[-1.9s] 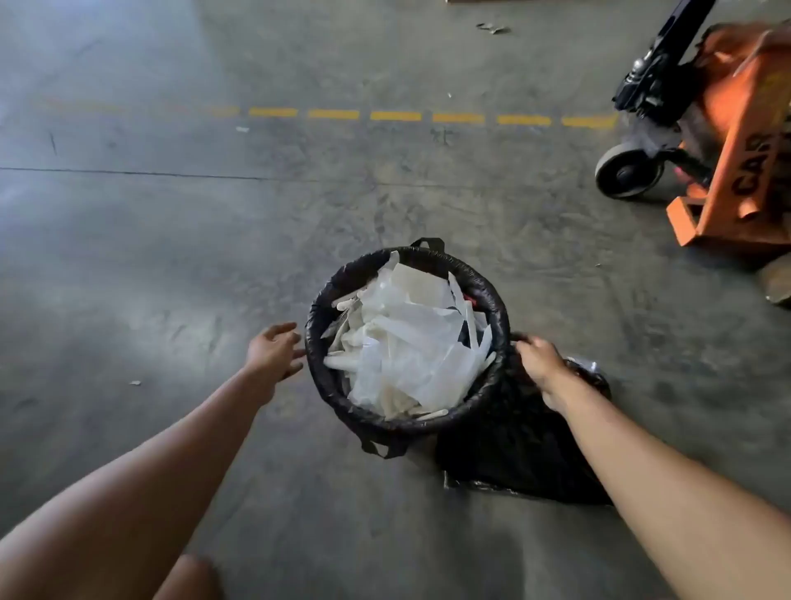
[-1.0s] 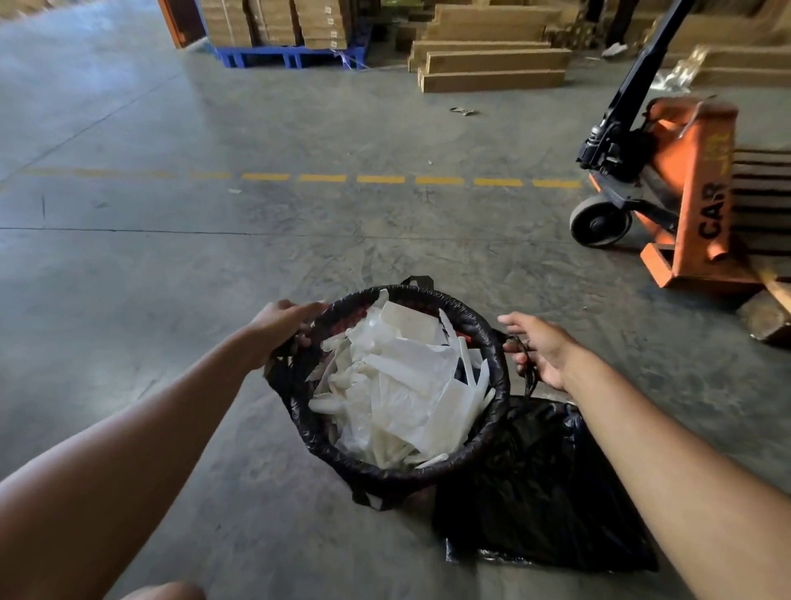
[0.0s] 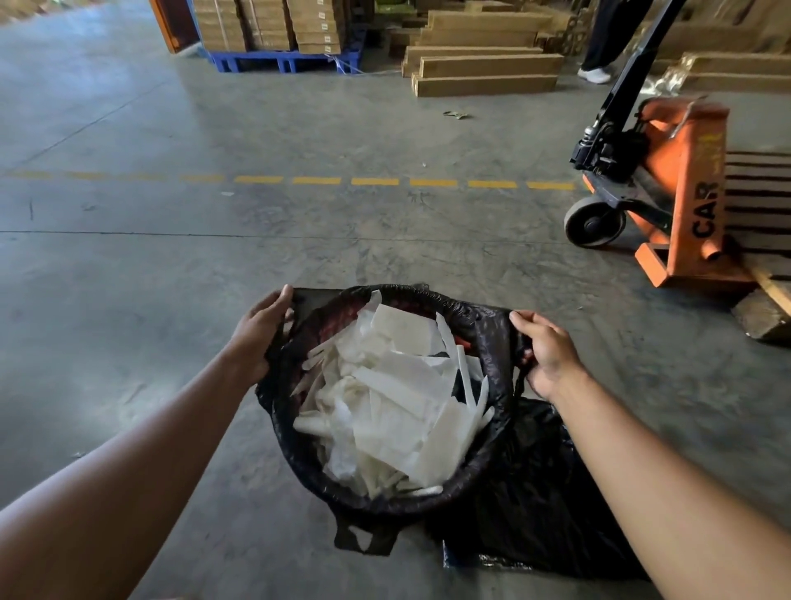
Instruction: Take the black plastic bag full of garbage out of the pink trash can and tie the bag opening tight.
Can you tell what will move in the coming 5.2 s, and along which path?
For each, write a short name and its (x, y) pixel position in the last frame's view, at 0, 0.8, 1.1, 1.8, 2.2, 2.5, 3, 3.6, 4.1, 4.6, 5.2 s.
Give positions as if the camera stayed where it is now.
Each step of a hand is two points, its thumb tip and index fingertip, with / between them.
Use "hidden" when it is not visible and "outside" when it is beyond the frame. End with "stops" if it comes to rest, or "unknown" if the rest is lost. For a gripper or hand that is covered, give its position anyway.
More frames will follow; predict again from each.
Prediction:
black plastic bag full of garbage: (392, 401) (382, 376) (380, 381) (375, 375) (379, 365) (385, 389) (385, 395) (378, 398) (388, 401) (392, 399) (386, 391)
left hand: (295, 288)/(308, 298) (306, 270)/(317, 279) (296, 338)/(282, 332) (212, 338)/(226, 337) (296, 263)/(310, 262) (406, 339)/(414, 287) (407, 279)/(429, 312) (389, 277)/(410, 307) (403, 351)/(403, 341) (398, 352)/(389, 346) (344, 364)/(332, 370)
right hand: (507, 316)/(509, 317) (452, 292)/(452, 288) (477, 352)/(497, 347) (542, 333)/(539, 349) (482, 275)/(482, 293) (410, 296)/(427, 308) (425, 312)/(407, 278) (403, 370)/(406, 367) (433, 314)/(397, 273) (395, 320)/(405, 316) (448, 358)/(448, 355)

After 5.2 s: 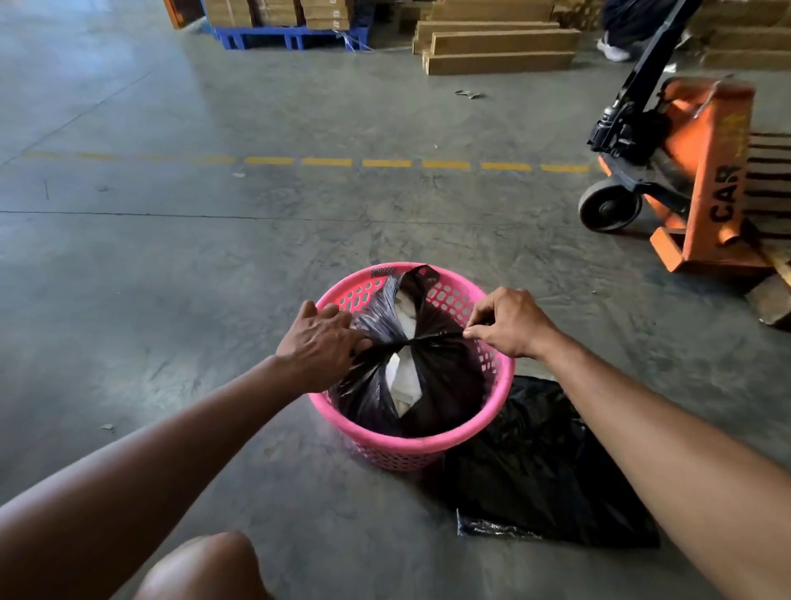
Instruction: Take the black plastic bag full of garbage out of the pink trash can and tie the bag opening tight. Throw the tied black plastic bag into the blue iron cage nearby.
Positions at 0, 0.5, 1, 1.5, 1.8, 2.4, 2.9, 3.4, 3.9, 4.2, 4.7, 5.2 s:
black plastic bag full of garbage: (408, 369) (406, 369) (411, 374) (405, 379) (397, 379) (393, 380) (403, 372) (413, 369) (414, 291) (356, 219) (65, 250) outside
pink perforated trash can: (408, 376) (408, 376) (408, 376) (408, 376) (408, 376) (408, 376) (408, 376) (410, 374) (408, 406) stops
left hand: (367, 343)/(355, 349) (373, 307)/(362, 341) (428, 306)/(427, 326) (403, 299)/(416, 317) (404, 302)/(422, 311) (392, 310)/(424, 281) (377, 336)/(379, 332) (406, 337)/(413, 329) (402, 163)/(410, 157) (232, 79)/(267, 38) outside outside
right hand: (468, 338)/(469, 335) (476, 334)/(476, 333) (428, 293)/(428, 285) (434, 321)/(435, 318) (421, 350)/(425, 353) (396, 341)/(415, 307) (446, 336)/(448, 336) (504, 354)/(508, 351) (541, 296)/(535, 283) (358, 235)/(436, 88) outside outside

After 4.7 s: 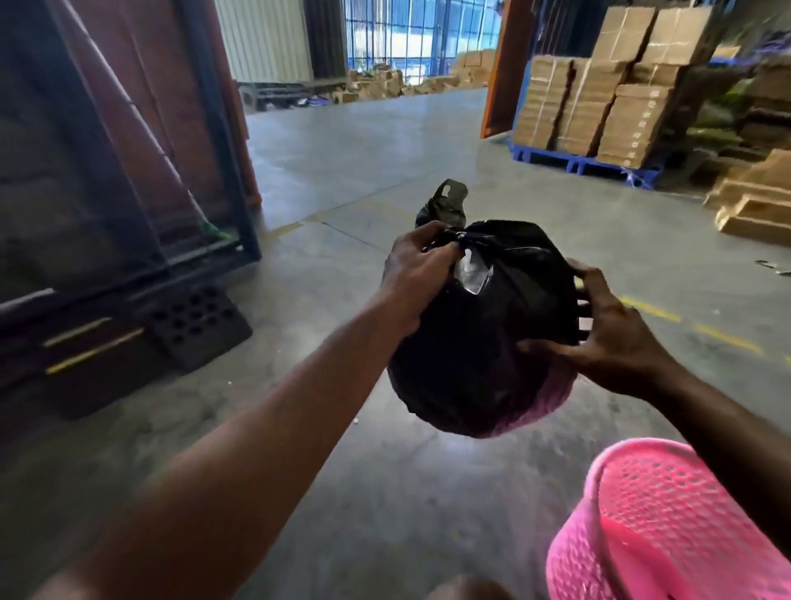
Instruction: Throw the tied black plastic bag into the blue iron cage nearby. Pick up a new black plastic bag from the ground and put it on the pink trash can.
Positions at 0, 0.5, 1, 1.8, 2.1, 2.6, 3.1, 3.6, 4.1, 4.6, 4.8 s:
black plastic bag full of garbage: (482, 329) (350, 355) (216, 349) (210, 347) (210, 347) (210, 347) hidden hidden hidden hidden hidden
pink perforated trash can: (667, 532) (667, 532) (667, 532) (667, 532) (667, 532) (667, 532) (736, 593) outside outside outside outside
left hand: (462, 252)/(471, 239) (316, 297)/(327, 294) (193, 298)/(202, 295) (229, 355)/(225, 343) (269, 340)/(272, 331) (472, 372)/(478, 371) (611, 477)/(609, 448) outside/(771, 591) outside outside outside
right hand: (525, 352)/(551, 263) (362, 360)/(378, 305) (237, 337)/(253, 297) (251, 347)/(249, 330) (320, 334)/(319, 327) (604, 386)/(600, 381) outside outside outside outside outside

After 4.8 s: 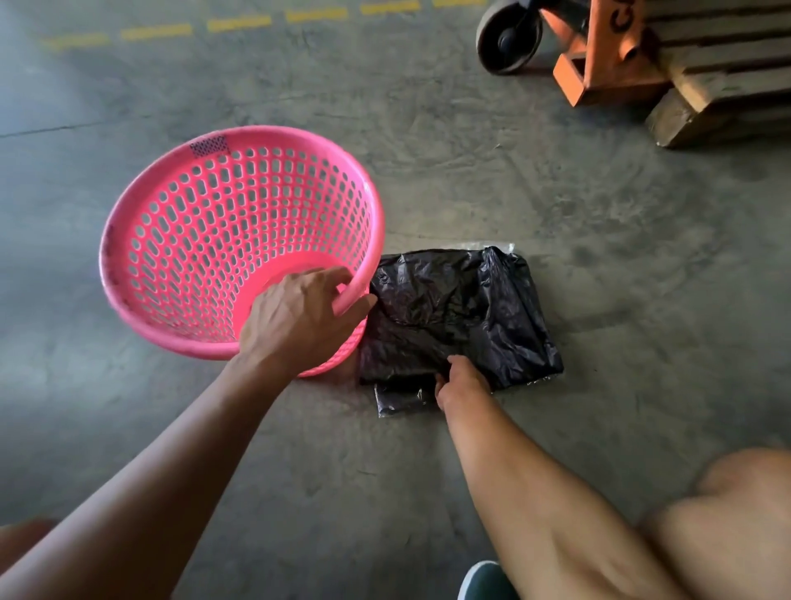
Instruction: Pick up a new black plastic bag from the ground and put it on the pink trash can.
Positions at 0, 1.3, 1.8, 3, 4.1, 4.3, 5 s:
pink perforated trash can: (252, 250) (154, 264) stops
empty black plastic bag: (457, 317) (269, 186) (253, 223) (237, 218) (186, 248) (200, 246) (264, 303)
left hand: (377, 295)/(351, 291) (176, 154)/(193, 160) (113, 158)/(132, 198) (64, 105)/(44, 86) outside outside (83, 400)/(83, 313)
right hand: (447, 355)/(449, 363) (353, 168)/(353, 194) (359, 175)/(366, 155) (334, 105)/(319, 83) (372, 127)/(320, 153) (413, 129)/(368, 138) (412, 296)/(410, 212)

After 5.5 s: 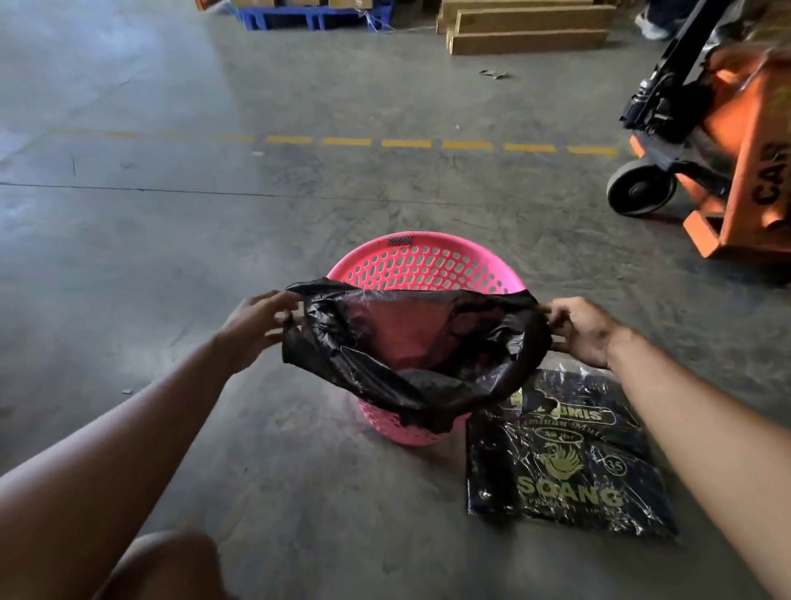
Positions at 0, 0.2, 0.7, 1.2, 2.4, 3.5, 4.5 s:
pink perforated trash can: (419, 339) (419, 339) (419, 339) (419, 339) (412, 355) (409, 337) (407, 332)
empty black plastic bag: (415, 353) (416, 351) (419, 355) (425, 352) (400, 359) (409, 329) (409, 330)
left hand: (297, 303)/(306, 301) (297, 281)/(286, 289) (361, 303)/(366, 292) (355, 250)/(347, 257) (302, 318)/(316, 331) (302, 288)/(317, 310) (295, 308)/(311, 314)
right hand: (548, 320)/(536, 315) (566, 288)/(557, 292) (492, 317)/(493, 313) (499, 253)/(514, 266) (511, 301)/(501, 307) (529, 294)/(516, 317) (517, 310)/(498, 319)

